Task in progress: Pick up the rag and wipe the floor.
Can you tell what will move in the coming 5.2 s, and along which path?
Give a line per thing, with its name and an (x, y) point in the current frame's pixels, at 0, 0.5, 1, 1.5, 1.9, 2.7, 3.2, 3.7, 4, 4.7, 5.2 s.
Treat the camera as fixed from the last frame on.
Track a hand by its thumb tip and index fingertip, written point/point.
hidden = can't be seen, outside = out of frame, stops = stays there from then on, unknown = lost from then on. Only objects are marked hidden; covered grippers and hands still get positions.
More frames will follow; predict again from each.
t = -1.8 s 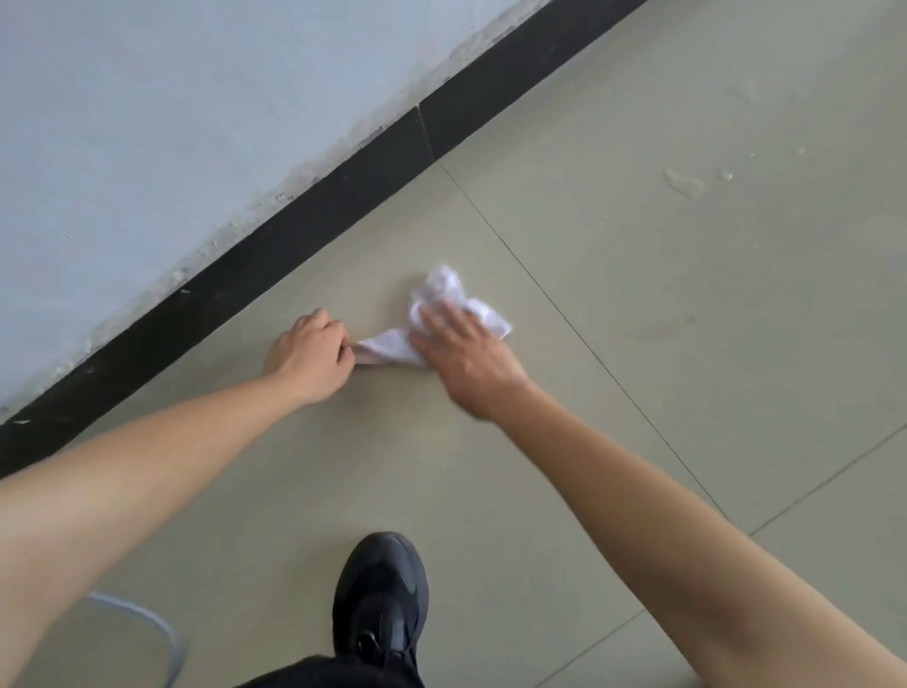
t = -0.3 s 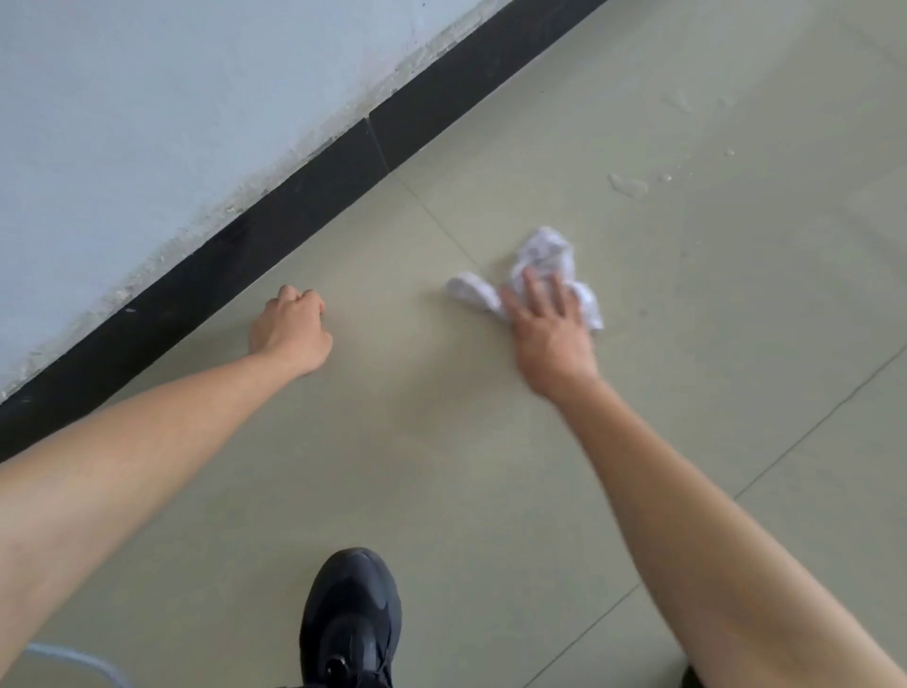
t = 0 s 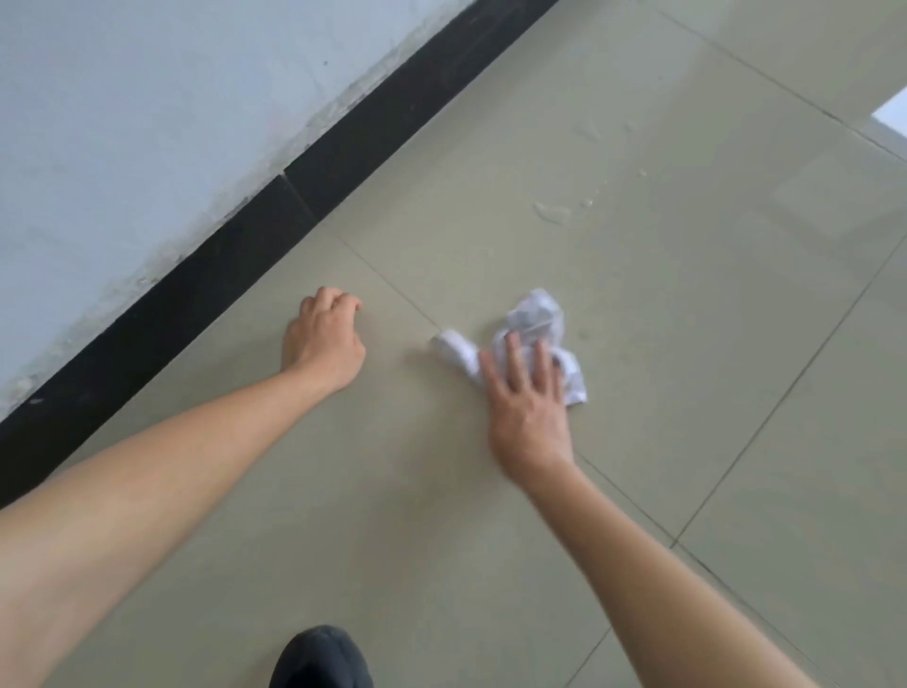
white rag: (522, 349) (645, 257) (686, 189) (598, 276) (747, 221) (656, 203) (678, 136) (595, 95) (709, 102) (620, 37) (796, 61)
left hand: (340, 327)/(352, 303) (375, 288)/(398, 276) (380, 279)/(397, 272) (491, 300)/(502, 283) (540, 173)/(545, 162) (527, 176)/(533, 167) (514, 172)/(535, 171) (508, 171)/(532, 164) (534, 133)/(538, 128) (504, 137)/(518, 120) (507, 130)/(521, 115)
right hand: (508, 408)/(490, 359) (615, 286)/(623, 237) (657, 220)/(651, 180) (605, 314)/(565, 279) (725, 255)/(710, 202) (676, 229)/(643, 191) (672, 167)/(655, 143) (605, 118)/(575, 91) (697, 132)/(682, 107) (621, 46)/(614, 13) (803, 67)/(791, 38)

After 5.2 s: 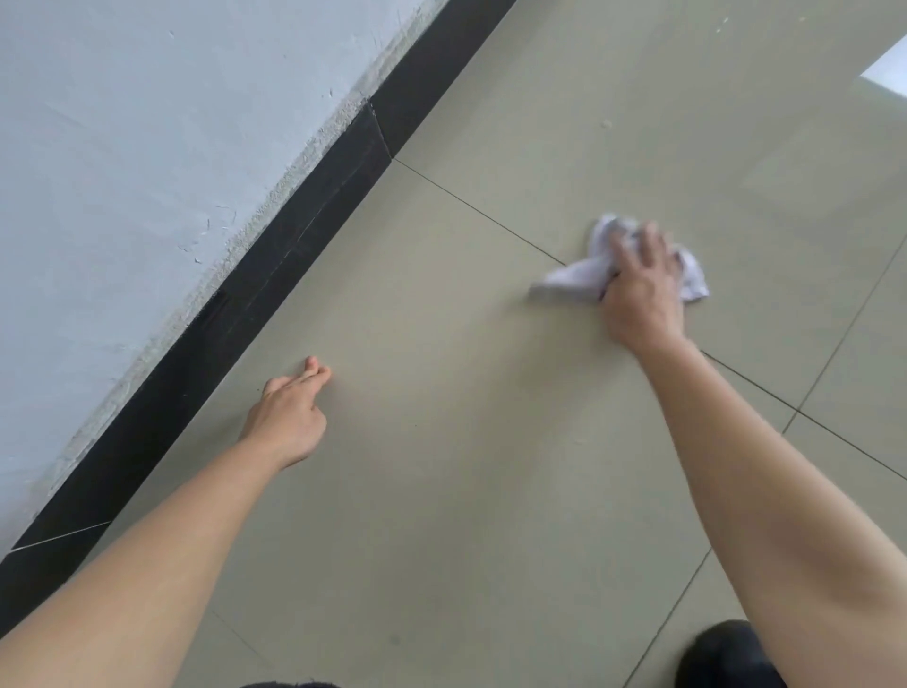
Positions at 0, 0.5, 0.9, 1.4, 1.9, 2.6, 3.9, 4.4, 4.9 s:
white rag: (621, 265) (435, 459) (643, 290) (631, 237) (625, 285) (593, 183) (739, 81) outside outside
left hand: (291, 408)/(322, 361) (305, 415)/(319, 369) (413, 411)/(413, 374) (481, 210)/(493, 173) (518, 221)/(522, 193) (483, 170)/(492, 136) (618, 103)/(600, 57) (693, 119)/(657, 52) (696, 114)/(660, 44)
right hand: (625, 278)/(614, 234) (443, 492)/(422, 456) (620, 309)/(639, 253) (636, 263)/(605, 224) (633, 317)/(603, 263) (593, 190)/(570, 160) (736, 97)/(732, 61) outside outside

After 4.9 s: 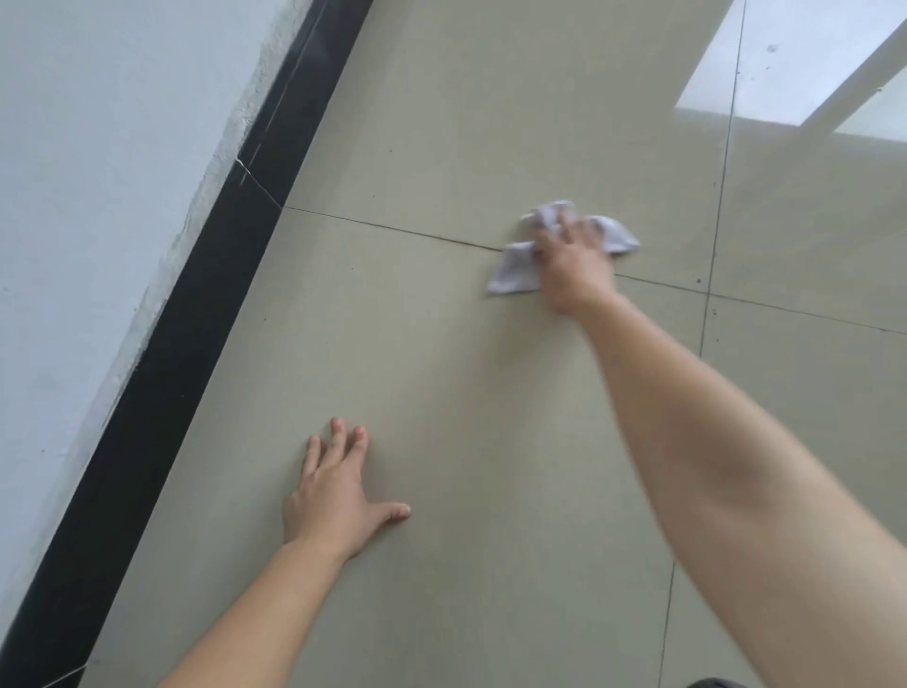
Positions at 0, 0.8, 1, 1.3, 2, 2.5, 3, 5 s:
white rag: (557, 245) (604, 323) (488, 374) outside (468, 656) (572, 517) (624, 297) (741, 150)
left hand: (411, 502)/(357, 417) (410, 503)/(358, 419) (389, 477)/(355, 411) (204, 583)/(225, 535) (278, 683)/(282, 606) (325, 570)/(318, 502) (469, 319)/(447, 245) (523, 212)/(506, 206)
right hand: (549, 253)/(542, 214) (594, 332)/(592, 296) (474, 391)/(469, 353) outside outside/(425, 625) (581, 536)/(529, 489) (624, 309)/(598, 261) (758, 159)/(742, 116)

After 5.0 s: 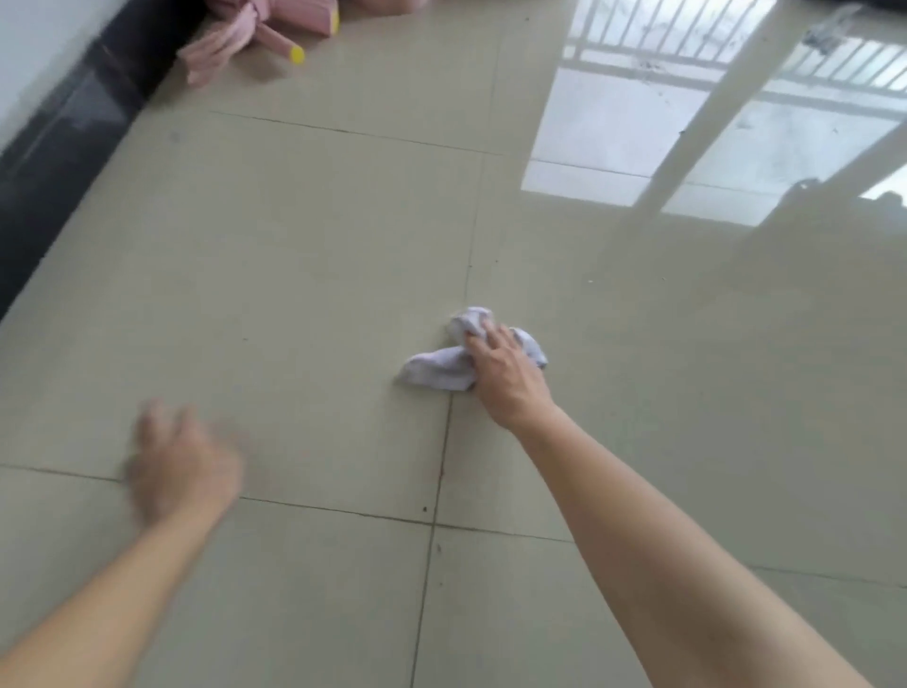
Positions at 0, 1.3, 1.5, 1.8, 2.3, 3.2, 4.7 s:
white rag: (471, 353) (612, 458) (609, 532) (636, 502) (712, 661) outside outside
left hand: (239, 441)/(227, 427) (491, 455)/(498, 398) (515, 496)/(527, 441) (567, 461)/(583, 405) (756, 467)/(756, 448) outside outside
right hand: (485, 364)/(468, 320) (624, 495)/(601, 469) (608, 557)/(598, 504) (633, 526)/(627, 468) (684, 682)/(712, 647) outside outside

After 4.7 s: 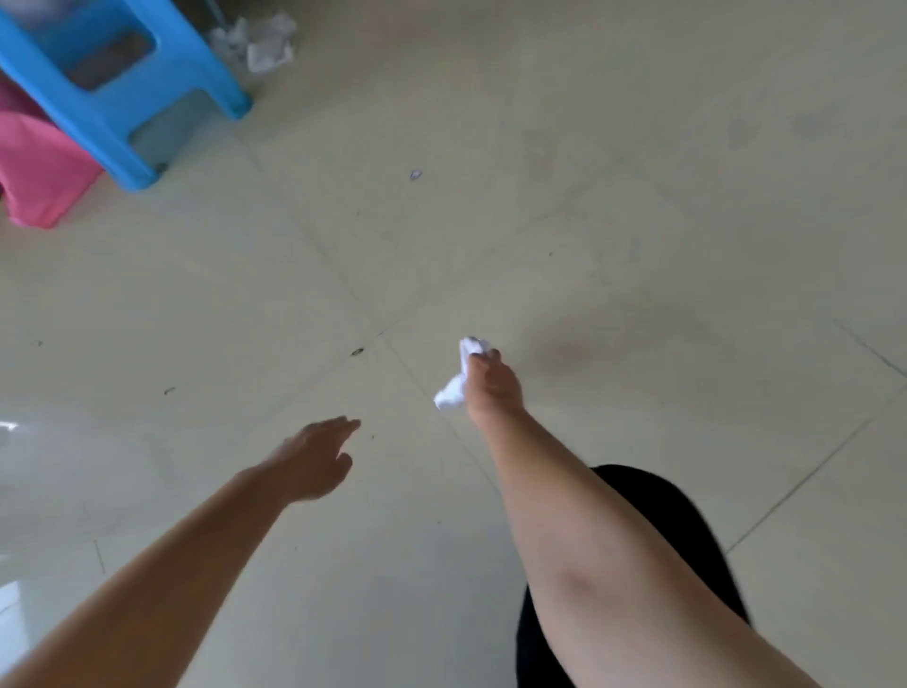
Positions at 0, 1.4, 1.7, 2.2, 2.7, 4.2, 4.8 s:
white rag: (465, 370) (694, 312) (656, 259) (763, 208) outside (837, 97) (779, 132)
left hand: (345, 451)/(355, 413) (544, 262)/(573, 241) (544, 248)/(573, 242) (689, 213)/(685, 177) (696, 235)/(687, 183) (705, 92)/(715, 95) (650, 111)/(652, 103)
right hand: (448, 390)/(463, 353) (667, 313)/(700, 305) (632, 269)/(654, 253) (729, 218)/(756, 198) (899, 128)/outside (830, 105)/(829, 94) (788, 143)/(777, 129)

